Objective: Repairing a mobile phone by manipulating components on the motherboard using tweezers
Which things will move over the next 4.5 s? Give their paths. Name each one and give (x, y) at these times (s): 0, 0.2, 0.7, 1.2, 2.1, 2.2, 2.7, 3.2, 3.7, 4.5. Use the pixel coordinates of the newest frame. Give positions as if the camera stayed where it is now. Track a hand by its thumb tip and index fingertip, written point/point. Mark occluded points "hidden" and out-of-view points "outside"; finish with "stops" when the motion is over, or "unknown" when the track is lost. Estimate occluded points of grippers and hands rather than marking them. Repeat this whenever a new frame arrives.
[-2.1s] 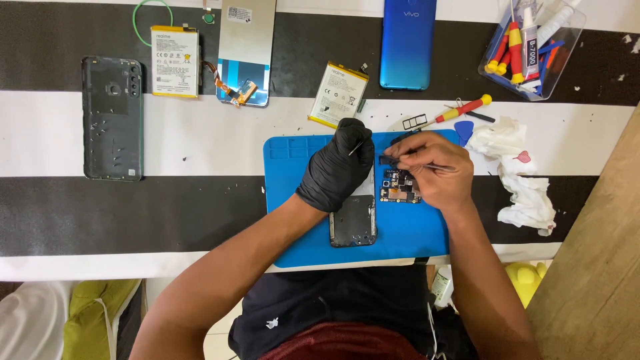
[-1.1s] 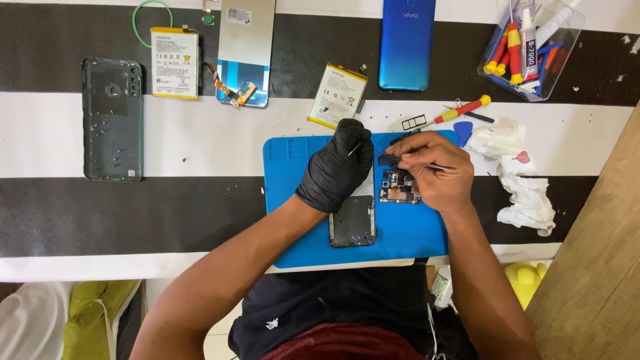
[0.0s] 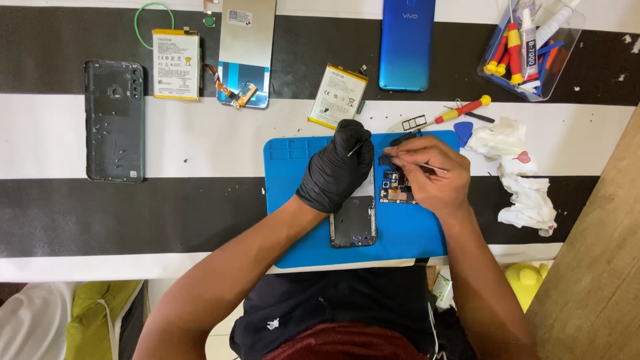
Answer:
straight metal tweezers: (420, 164) (424, 163) (420, 162) (421, 159) (427, 158) (425, 161) (435, 156) (424, 159) stops
right hand: (392, 156)/(398, 160) (398, 156)/(406, 159) (396, 158)/(403, 158) (394, 155)/(399, 156) (402, 152)/(407, 156) (397, 156)/(406, 159) (408, 150)/(410, 153) (398, 151)/(404, 156) (393, 155)/(397, 159) (396, 151)/(401, 156)

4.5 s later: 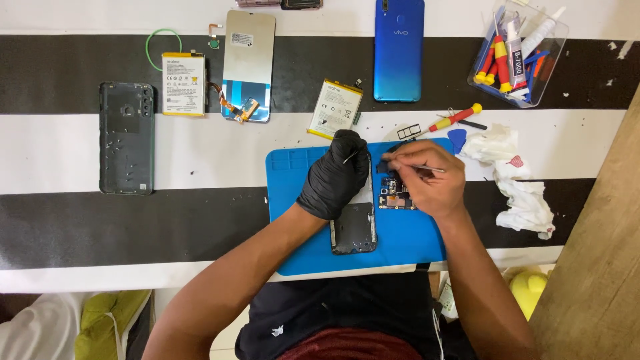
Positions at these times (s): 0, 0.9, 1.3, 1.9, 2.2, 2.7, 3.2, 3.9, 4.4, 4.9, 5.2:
straight metal tweezers: (415, 166) (414, 167) (417, 164) (426, 159) (430, 156) (428, 159) (425, 161) (423, 162) (411, 168) stops
curved metal tweezers: (350, 157) (350, 156) (350, 155) (351, 158) (352, 151) (347, 145) (349, 152) (350, 157) (351, 147) stops
left hand: (367, 152)/(361, 135) (370, 148)/(359, 132) (369, 143)/(357, 126) (361, 154)/(366, 134) (368, 151)/(367, 134) (360, 146)/(361, 132) (363, 148)/(365, 138) (367, 153)/(371, 141) (362, 153)/(361, 135) (362, 163)/(360, 140) (356, 168)/(362, 143)
right hand: (391, 159)/(396, 163) (391, 161)/(396, 164) (395, 160)/(404, 159) (406, 152)/(413, 149) (407, 148)/(416, 146) (406, 152)/(414, 149) (403, 154)/(411, 152) (402, 158)/(411, 153) (389, 170)/(395, 167) stops

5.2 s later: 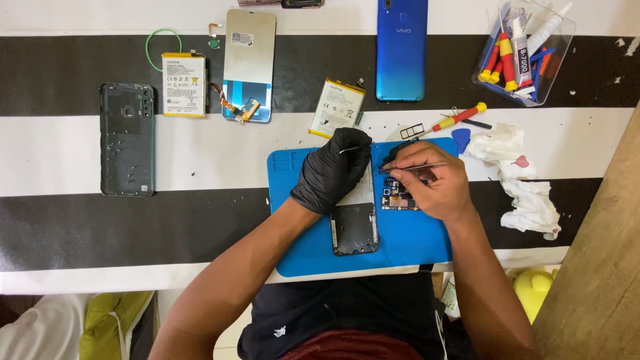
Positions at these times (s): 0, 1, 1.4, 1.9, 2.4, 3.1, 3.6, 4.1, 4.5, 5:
straight metal tweezers: (414, 167) (413, 171) (414, 173) (415, 174) (415, 178) (417, 177) (415, 178) (414, 181) stops
left hand: (358, 168)/(364, 142) (361, 171)/(367, 145) (360, 173)/(366, 146) (366, 175)/(364, 138) (361, 174)/(365, 141) (367, 169)/(369, 139) (371, 166)/(371, 139) (373, 164)/(373, 141) (375, 162)/(374, 140) (378, 155)/(377, 137)
right hand: (392, 169)/(400, 167) (386, 174)/(393, 171) (388, 176)/(394, 176) (395, 173)/(401, 174) (391, 176)/(400, 178) (393, 174)/(403, 175) (391, 172)/(400, 175) (389, 178)/(399, 182) stops

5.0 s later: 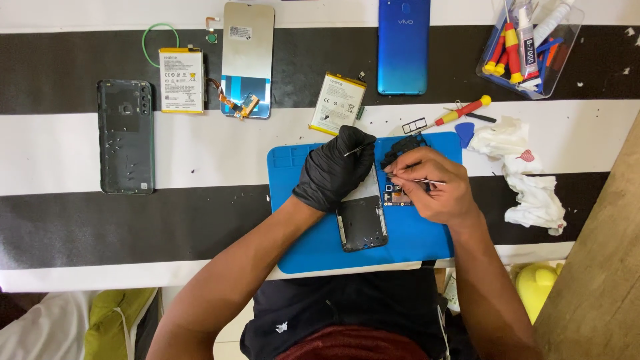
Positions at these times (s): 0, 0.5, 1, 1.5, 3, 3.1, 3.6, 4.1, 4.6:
straight metal tweezers: (416, 180) (415, 183) (412, 182) (426, 152) (403, 138) (403, 138) (404, 138) (404, 139) (401, 143)
curved metal tweezers: (358, 149) (357, 173) (357, 174) (338, 156) (353, 151) stops
left hand: (380, 151)/(379, 133) (379, 149)/(377, 134) (379, 147)/(378, 136) (357, 135)/(360, 122) (364, 166)/(358, 150) (349, 156)/(354, 140) (357, 161)/(354, 141) (359, 161)/(357, 144) (362, 162)/(359, 146)
right hand: (393, 175)/(399, 178) (390, 173)/(395, 179) (391, 171)/(391, 177) (407, 155)/(410, 153) (391, 145)/(407, 124) (393, 145)/(409, 123) (391, 145)/(410, 126) (388, 146)/(408, 125) (389, 149)/(406, 134)

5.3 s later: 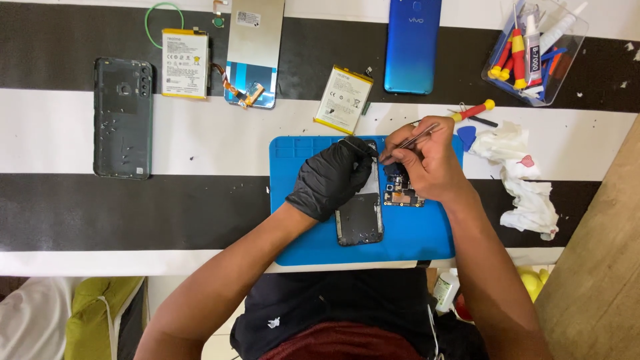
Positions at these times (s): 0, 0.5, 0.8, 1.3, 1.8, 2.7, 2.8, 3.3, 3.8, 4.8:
straight metal tweezers: (410, 142) (411, 141) (411, 139) (411, 142) (471, 109) outside outside (412, 33) (404, 12) (419, 28)
black smartphone: hidden hidden hidden hidden hidden outside outside (365, 26) (365, 0) (385, 20)
left hand: (371, 160)/(369, 147) (370, 161)/(369, 151) (371, 162)/(370, 153) (371, 165)/(370, 157) (377, 160)/(364, 151) (365, 169)/(367, 155) stops
right hand: (396, 149)/(414, 133) (396, 147)/(416, 132) (397, 146)/(419, 129) (395, 148)/(416, 134) (455, 109)/(479, 94) outside outside (383, 42)/(401, 60) (383, 21)/(397, 39) (400, 41)/(423, 61)

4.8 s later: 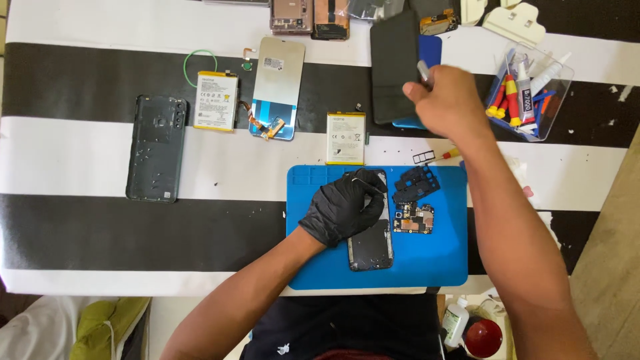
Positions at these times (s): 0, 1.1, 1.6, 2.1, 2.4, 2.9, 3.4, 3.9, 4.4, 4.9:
straight metal tweezers: (425, 74) (426, 77) (460, 159) (434, 174) (422, 177) (423, 176) (426, 174) (423, 178) (421, 187) (421, 184)
curved metal tweezers: (368, 186) (366, 186) (360, 179) (366, 168) (373, 168) stops
black smartphone: (395, 67) (374, 76) stops
left hand: (377, 196)/(382, 185) (383, 214)/(382, 182) (383, 205)/(381, 178) (382, 175)/(380, 165) (375, 185)/(387, 175) (378, 185)/(390, 175) stops
right hand: (408, 84)/(429, 101) (404, 89)/(415, 104) (445, 160)/(444, 155) (413, 180)/(417, 172) (406, 181)/(410, 176) (405, 180)/(408, 177) (411, 176)/(415, 173) (405, 185)/(409, 178) (402, 188)/(405, 189) (403, 189)/(409, 186)

